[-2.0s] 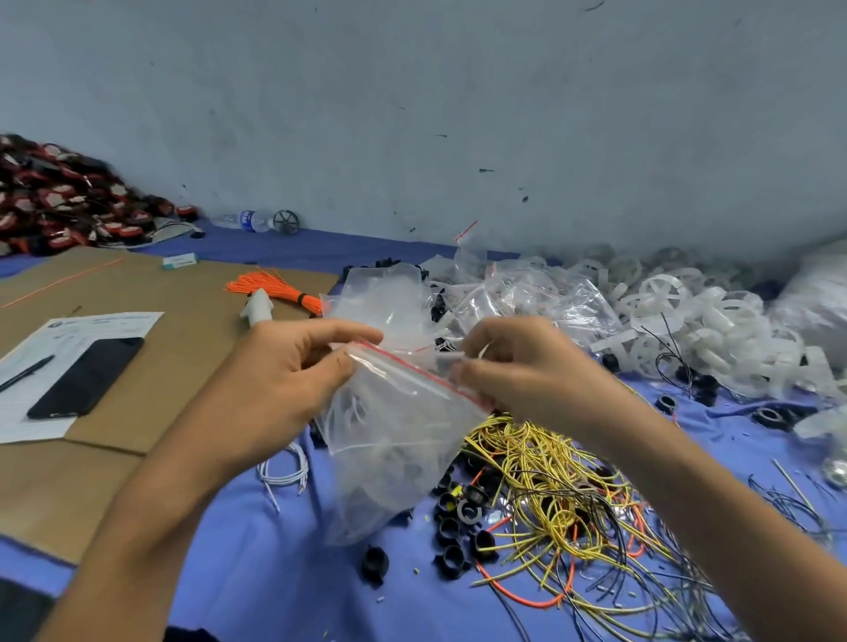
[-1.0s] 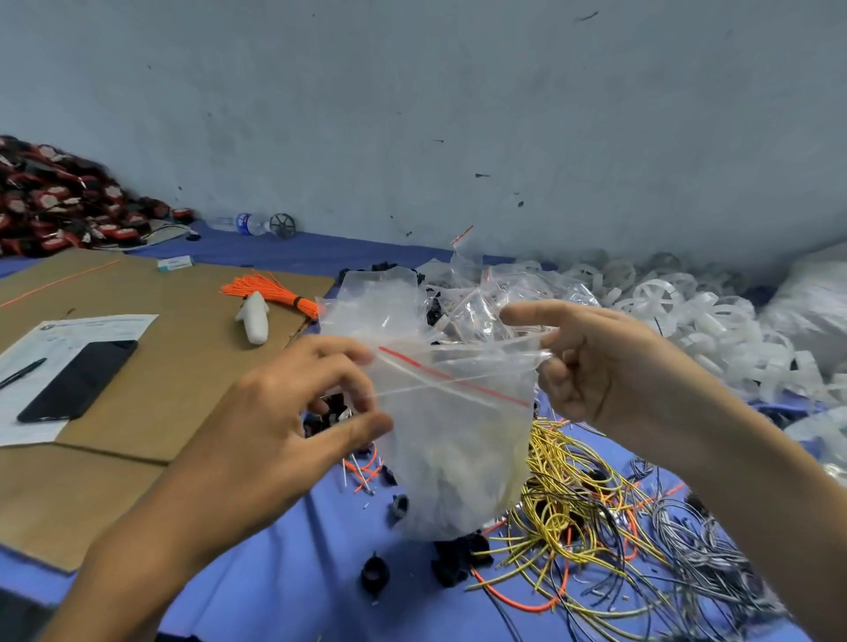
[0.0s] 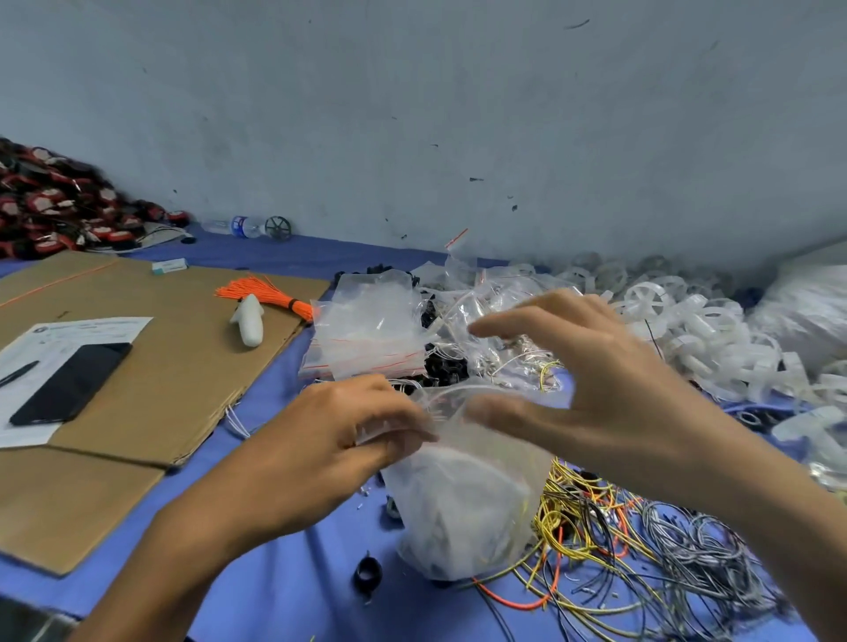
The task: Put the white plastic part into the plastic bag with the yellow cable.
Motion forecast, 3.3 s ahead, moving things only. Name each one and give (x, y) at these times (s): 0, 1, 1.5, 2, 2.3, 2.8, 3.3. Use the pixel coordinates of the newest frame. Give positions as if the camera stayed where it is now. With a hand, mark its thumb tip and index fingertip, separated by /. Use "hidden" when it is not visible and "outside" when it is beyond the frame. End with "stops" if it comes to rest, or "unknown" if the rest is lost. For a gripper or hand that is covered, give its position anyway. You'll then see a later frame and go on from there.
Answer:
filled clear zip bag: (463, 483) (466, 502) (470, 504) (476, 501) (469, 501) (468, 496) (472, 482)
left hand: (421, 439)/(442, 436) (402, 422)/(401, 426) (418, 420)/(414, 409) (434, 422)/(431, 409) (425, 420)/(421, 416) (427, 431)/(422, 426) (407, 428)/(400, 423)
right hand: (474, 413)/(466, 328) (399, 423)/(407, 419) (426, 430)/(442, 425) (449, 426)/(462, 418) (449, 423)/(459, 414) (462, 425)/(474, 426) (584, 427)/(597, 435)

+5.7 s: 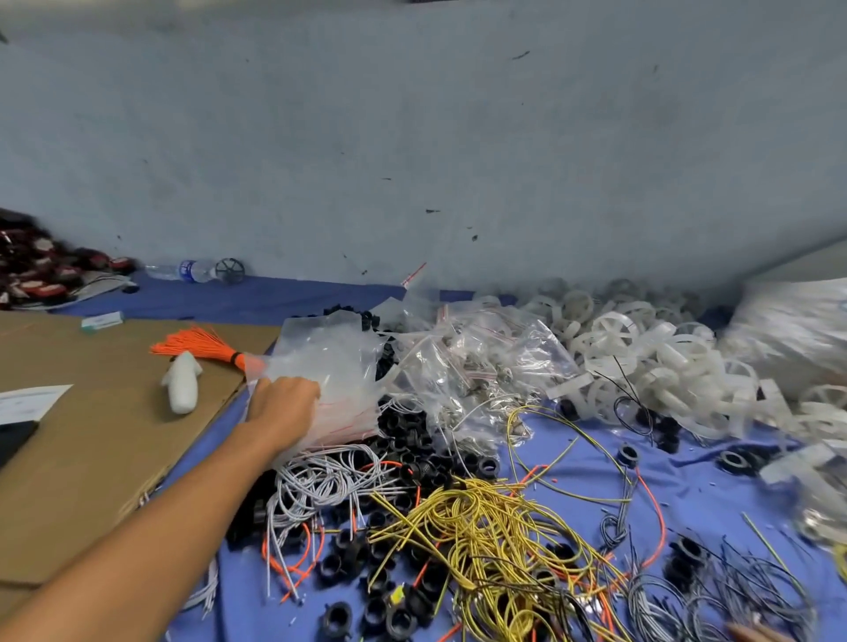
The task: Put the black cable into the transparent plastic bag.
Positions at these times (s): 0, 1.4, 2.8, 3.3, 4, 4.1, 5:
transparent plastic zip bag: hidden (309, 491) (327, 536) (335, 542) (334, 577) (336, 577) (397, 623)

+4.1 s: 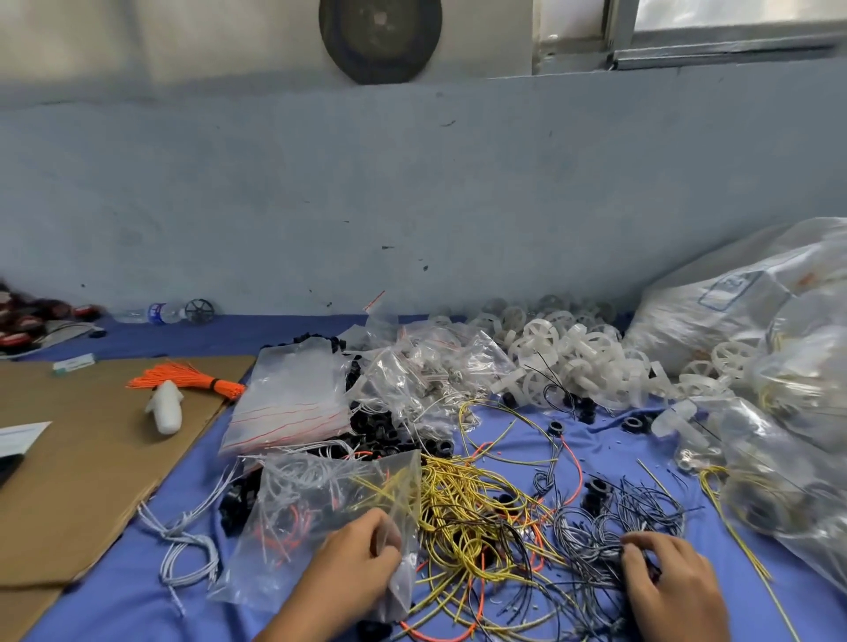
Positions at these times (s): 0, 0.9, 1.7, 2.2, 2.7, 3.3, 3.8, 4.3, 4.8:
transparent plastic zip bag: (324, 527) (374, 527) (389, 583) (341, 572) (343, 581) stops
black cable: hidden hidden hidden hidden hidden hidden hidden outside (602, 469)
left hand: (391, 547)/(394, 553) (416, 598)/(429, 549) (364, 549)/(395, 527) (401, 622)/(421, 573) (408, 618)/(418, 584) (403, 625)/(415, 585) stops
right hand: (627, 561)/(619, 549) (423, 592)/(406, 548) outside (571, 558)/(578, 549) (599, 520)/(602, 521) (658, 440)/(664, 438) (611, 472)/(597, 494) (519, 624)/(556, 619) (594, 481)/(594, 477)

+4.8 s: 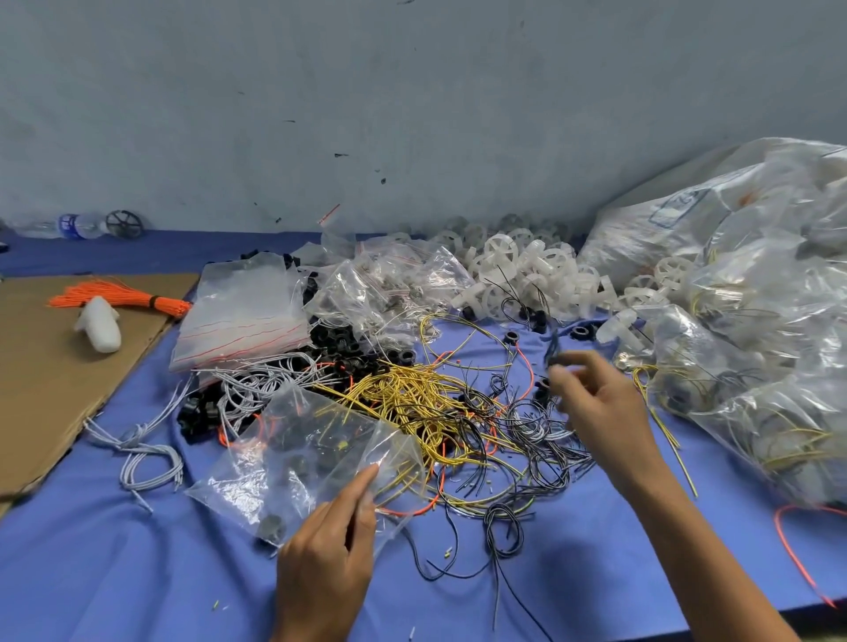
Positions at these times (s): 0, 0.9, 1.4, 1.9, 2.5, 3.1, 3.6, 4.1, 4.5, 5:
transparent plastic zip bag: (310, 471) (305, 479) (292, 481) (307, 484) (305, 482) (301, 480) (308, 477) (303, 466) (304, 467) (288, 459)
black cable: (556, 360) (419, 532) (353, 487) (346, 483) (345, 478) hidden hidden hidden hidden hidden
yellow cable: hidden hidden hidden (434, 457) (563, 358) (410, 526) (361, 469) (300, 467) (301, 458) (290, 453)
left hand: (375, 499)/(382, 467) (380, 509)/(384, 467) (368, 504)/(381, 474) (353, 500)/(356, 454) (357, 498)/(360, 456) (354, 500)/(358, 456) (370, 506)/(382, 470) (347, 498)/(353, 458) (339, 498)/(347, 453) (335, 469)/(359, 458)
right hand: (548, 371)/(549, 367) (432, 505)/(444, 490) (339, 481)/(320, 471) (442, 453)/(438, 447) (582, 377)/(573, 378) (430, 513)/(426, 522) (357, 483)/(341, 457) (336, 473)/(306, 472) (337, 378)/(312, 380) (322, 357)/(320, 369)

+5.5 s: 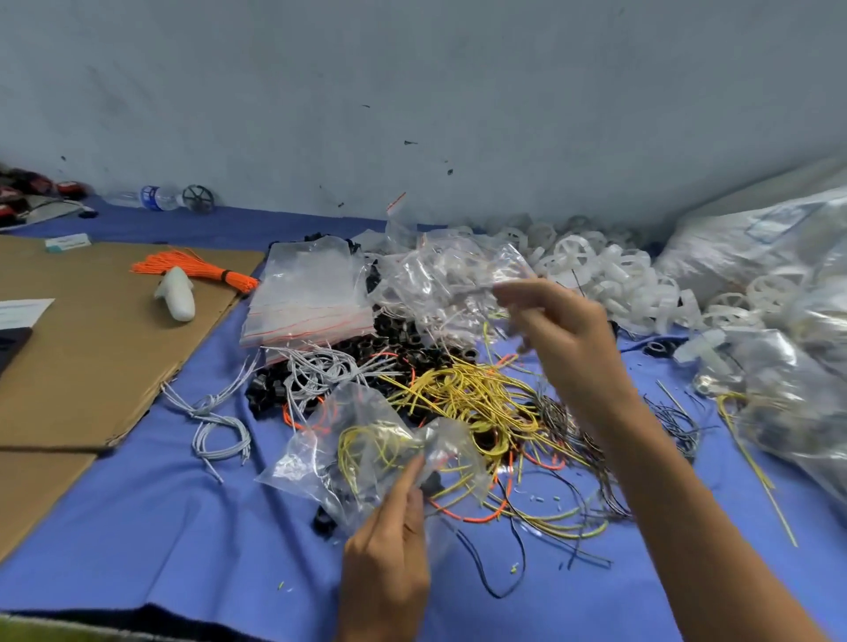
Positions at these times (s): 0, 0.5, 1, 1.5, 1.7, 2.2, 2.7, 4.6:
transparent plastic zip bag: (373, 463) (376, 461) (378, 467) (392, 462) (392, 456) (393, 456) (393, 464) hidden
white cable: (474, 294) (452, 555) (390, 482) (401, 481) (402, 478) (397, 472) (398, 479) hidden
small black plastic ring: hidden hidden hidden hidden hidden (466, 354) (489, 337) hidden
left hand: (415, 489)/(423, 448) (443, 515)/(455, 476) (440, 510)/(451, 472) (433, 503)/(444, 467) (436, 499)/(445, 459) (442, 487)/(446, 464) (437, 501)/(451, 454) unknown
right hand: (514, 308)/(492, 289) (460, 507)/(441, 515) (416, 483)/(393, 489) (422, 496)/(401, 425) (471, 484)/(447, 480) (478, 356)/(472, 362) (506, 350)/(483, 338) unknown

